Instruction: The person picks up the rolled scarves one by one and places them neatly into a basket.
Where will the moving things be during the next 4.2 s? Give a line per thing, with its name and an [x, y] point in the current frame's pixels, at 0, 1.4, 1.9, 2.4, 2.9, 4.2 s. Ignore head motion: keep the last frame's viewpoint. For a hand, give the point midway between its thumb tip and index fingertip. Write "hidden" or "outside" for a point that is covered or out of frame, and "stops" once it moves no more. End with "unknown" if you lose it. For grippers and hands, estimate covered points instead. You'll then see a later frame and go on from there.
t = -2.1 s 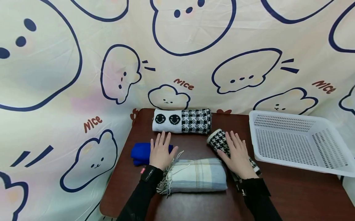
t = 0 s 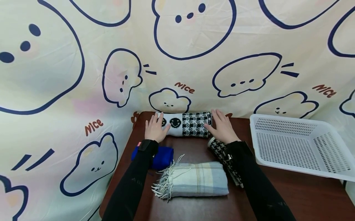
left hand: [172, 118] [169, 118] [169, 118] [167, 119] [165, 120] [162, 121]

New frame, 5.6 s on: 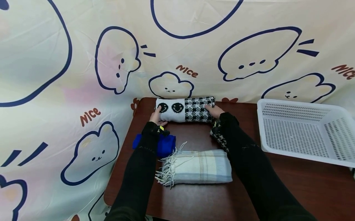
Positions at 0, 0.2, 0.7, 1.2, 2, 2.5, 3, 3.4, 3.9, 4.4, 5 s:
black and white smiley houndstooth scarf: [185, 109] [185, 109] [185, 109] [184, 108] [185, 105] [189, 102] [194, 99] [201, 98] [210, 98] [220, 99] [232, 101]
left hand: [165, 109] [164, 109] [165, 110] [165, 108] [165, 105] [167, 101] [171, 99] [176, 98] [184, 97] [193, 97] [202, 98]
right hand: [216, 105] [216, 105] [216, 104] [215, 104] [217, 100] [223, 97] [227, 94] [232, 94] [244, 95] [256, 96] [269, 100]

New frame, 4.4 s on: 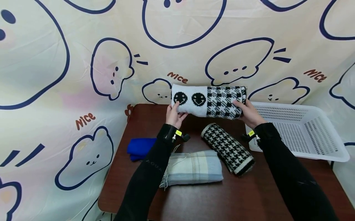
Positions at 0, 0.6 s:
black and white smiley houndstooth scarf: [208, 101] [218, 103]
left hand: [183, 101] [192, 101]
right hand: [240, 99] [251, 101]

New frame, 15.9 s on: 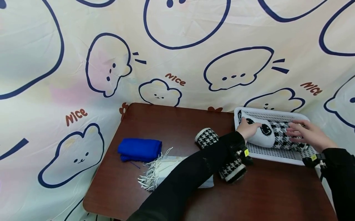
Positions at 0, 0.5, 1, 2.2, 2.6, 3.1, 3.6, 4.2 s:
left hand: [258, 119] [250, 113] [235, 109] [205, 107] unknown
right hand: [295, 123] [288, 118] [278, 115] [249, 115] [241, 116] [234, 117] [227, 117] [218, 117]

